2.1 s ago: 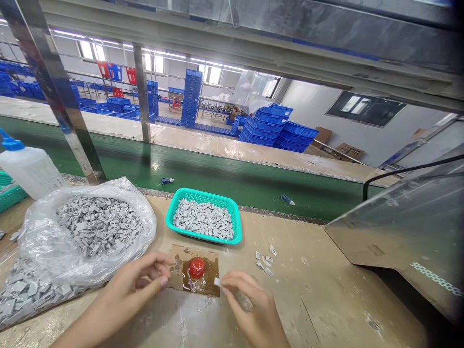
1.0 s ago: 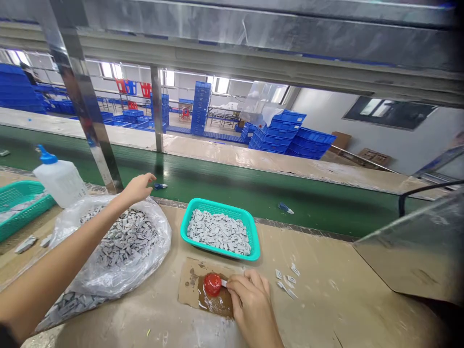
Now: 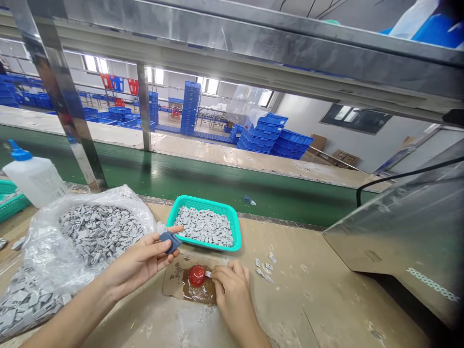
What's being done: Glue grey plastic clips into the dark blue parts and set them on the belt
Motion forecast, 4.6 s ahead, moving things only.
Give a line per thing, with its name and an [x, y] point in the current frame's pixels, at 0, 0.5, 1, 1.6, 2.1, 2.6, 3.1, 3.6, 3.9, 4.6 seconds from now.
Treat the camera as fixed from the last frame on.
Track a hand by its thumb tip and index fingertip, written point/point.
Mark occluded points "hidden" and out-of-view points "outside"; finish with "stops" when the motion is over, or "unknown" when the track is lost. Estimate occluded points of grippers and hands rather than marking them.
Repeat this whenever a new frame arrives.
dark blue part with pale tip: [169, 240] [174, 256] [178, 280] [179, 300] [166, 289] [149, 267] [156, 182] [67, 175] stops
dark blue part with pale tip: [249, 200] [249, 200] [249, 200] [249, 200] [249, 200] [249, 200] [249, 200] [249, 200] [181, 178] [143, 256]
small grey plastic clip: [209, 274] [209, 272] [215, 269] [195, 295] hidden hidden hidden hidden hidden hidden
small grey plastic clip: hidden hidden hidden hidden hidden hidden hidden hidden [235, 235] [214, 283]
left hand: [174, 242]/[180, 228] [183, 261]/[179, 254] [184, 284]/[179, 275] [192, 304]/[188, 298] [185, 286]/[193, 267] [161, 259]/[172, 252] [164, 190]/[164, 183] [192, 182]/[191, 180] [183, 182]/[182, 181] [150, 237]/[157, 234]
right hand: [222, 274]/[210, 282] [222, 271]/[211, 281] [228, 272]/[217, 277] [207, 297]/[195, 301] [206, 312]/[178, 302] [232, 273]/[230, 263] [226, 230]/[221, 231] [229, 225]/[220, 226] [238, 236]/[229, 234] [224, 282]/[216, 285]

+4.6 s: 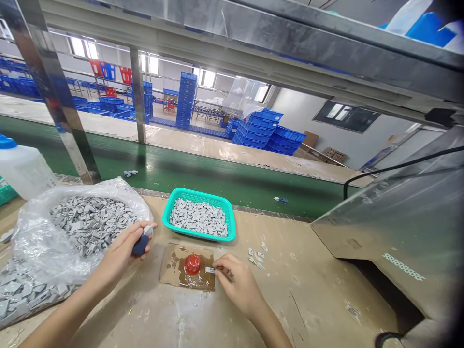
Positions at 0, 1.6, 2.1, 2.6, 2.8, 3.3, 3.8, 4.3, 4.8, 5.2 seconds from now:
dark blue part with pale tip: [142, 242] [128, 245] [146, 298] [149, 305] [145, 265] [141, 260] [141, 262] [148, 278] [151, 279] [154, 283]
small grey plastic clip: [210, 270] [246, 272] stops
small grey plastic clip: hidden hidden [176, 307] [177, 312] [189, 283] [180, 280] [184, 277] [186, 278] [185, 281] [174, 286]
left hand: [147, 227]/[153, 225] [141, 237]/[144, 233] [173, 299]/[170, 301] [173, 313]/[174, 301] [157, 264]/[166, 250] [159, 263]/[160, 248] [159, 262]/[164, 252] [165, 282]/[170, 273] [168, 288]/[177, 278] [171, 296]/[176, 289]
right hand: [219, 269]/[212, 271] [205, 214]/[209, 219] [197, 292]/[185, 302] [192, 313]/[179, 317] [196, 289]/[188, 292] [187, 287]/[178, 288] [190, 284]/[182, 285] [191, 285]/[188, 282] [190, 294]/[185, 285] [182, 294]/[175, 289]

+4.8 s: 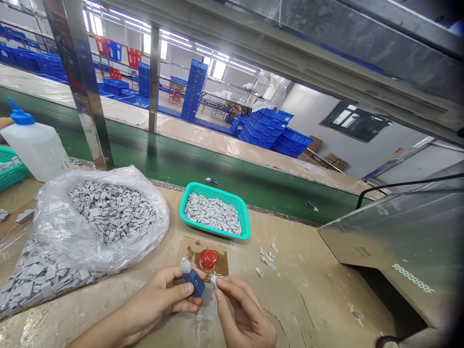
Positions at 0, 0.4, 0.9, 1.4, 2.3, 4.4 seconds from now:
dark blue part with pale tip: [193, 278] [195, 282] [184, 256] [173, 159] [70, 142] [70, 142]
dark blue part with pale tip: [212, 181] [212, 181] [212, 181] [212, 181] [192, 183] hidden
small grey plastic clip: [214, 279] [202, 283] hidden hidden hidden hidden
left hand: [199, 285]/[203, 275] [202, 293]/[204, 286] [183, 254]/[191, 247] [176, 165]/[174, 163] [192, 183]/[197, 180] unknown
right hand: [220, 292]/[215, 284] [210, 292]/[203, 286] [208, 296]/[202, 275] [246, 267]/[237, 261] [232, 221]/[235, 225] [208, 284]/[203, 288]

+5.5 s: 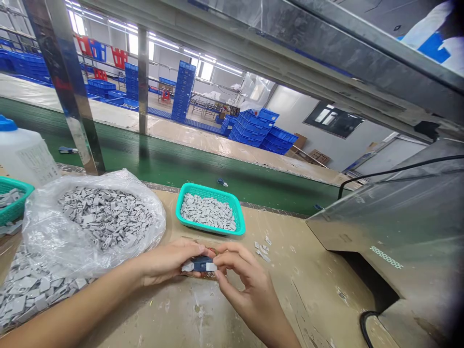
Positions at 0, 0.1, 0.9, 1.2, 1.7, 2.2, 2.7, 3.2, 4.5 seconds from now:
dark blue part with pale tip: [198, 264] [197, 262] [203, 256] [186, 233] [188, 232] [171, 196] [156, 168] stops
dark blue part with pale tip: [223, 183] [223, 183] [223, 183] [223, 183] [223, 183] [223, 183] [206, 158] [195, 212] [180, 222]
small grey plastic clip: [210, 267] [208, 265] [206, 257] [191, 226] [193, 226] hidden hidden hidden hidden
small grey plastic clip: hidden hidden hidden hidden hidden [227, 214] [241, 235] [211, 301] [202, 274]
left hand: [212, 247]/[221, 262] [211, 247]/[220, 262] [211, 254]/[214, 255] [194, 227]/[195, 221] [194, 227]/[196, 222] unknown
right hand: [223, 269]/[215, 268] [219, 267]/[209, 267] [224, 263]/[219, 241] [242, 236]/[238, 229] [229, 221]/[218, 217] [232, 217]/[222, 215] [244, 229]/[239, 232] [218, 308]/[211, 311] [209, 279]/[203, 275]

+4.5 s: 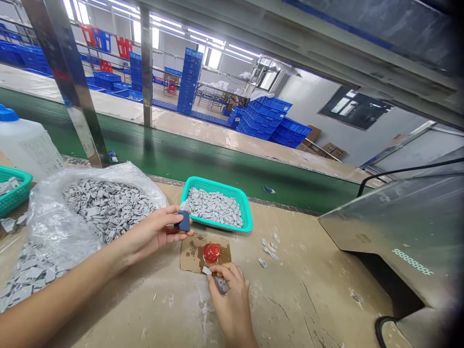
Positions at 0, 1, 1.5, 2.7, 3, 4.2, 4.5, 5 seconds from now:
dark blue part with pale tip: [183, 219] [202, 258] [207, 277] [194, 200] [178, 162] [161, 163] stops
dark blue part with pale tip: [269, 189] [269, 189] [269, 189] [269, 189] [269, 189] [216, 178] [197, 202] [184, 199]
small grey plastic clip: [207, 271] [230, 269] [211, 275] hidden hidden hidden hidden hidden
small grey plastic clip: hidden hidden hidden hidden hidden [211, 306] [211, 298] [206, 270]
left hand: [187, 216]/[192, 213] [205, 272]/[201, 254] [213, 286]/[206, 273] [191, 203]/[196, 192] [176, 168]/[181, 164] [207, 174]/[215, 173] [191, 199]/[200, 197] [185, 198]/[194, 194]
right hand: [214, 276]/[208, 271] [236, 273]/[232, 269] [220, 281]/[211, 280] [221, 213]/[224, 215] [235, 219]/[228, 219] [214, 309]/[209, 305] [220, 301]/[212, 302] [211, 276]/[207, 278]

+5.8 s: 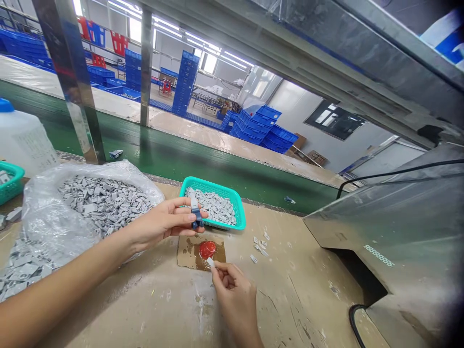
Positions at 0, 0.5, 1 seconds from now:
dark blue part with pale tip: [195, 214] [203, 235] [202, 244]
small grey plastic clip: [210, 262] [223, 255] [231, 252]
left hand: [199, 216]/[202, 208] [211, 244]/[213, 239] [216, 263]/[215, 248]
right hand: [214, 267]/[209, 269] [224, 264]/[222, 259] [233, 258]/[233, 255]

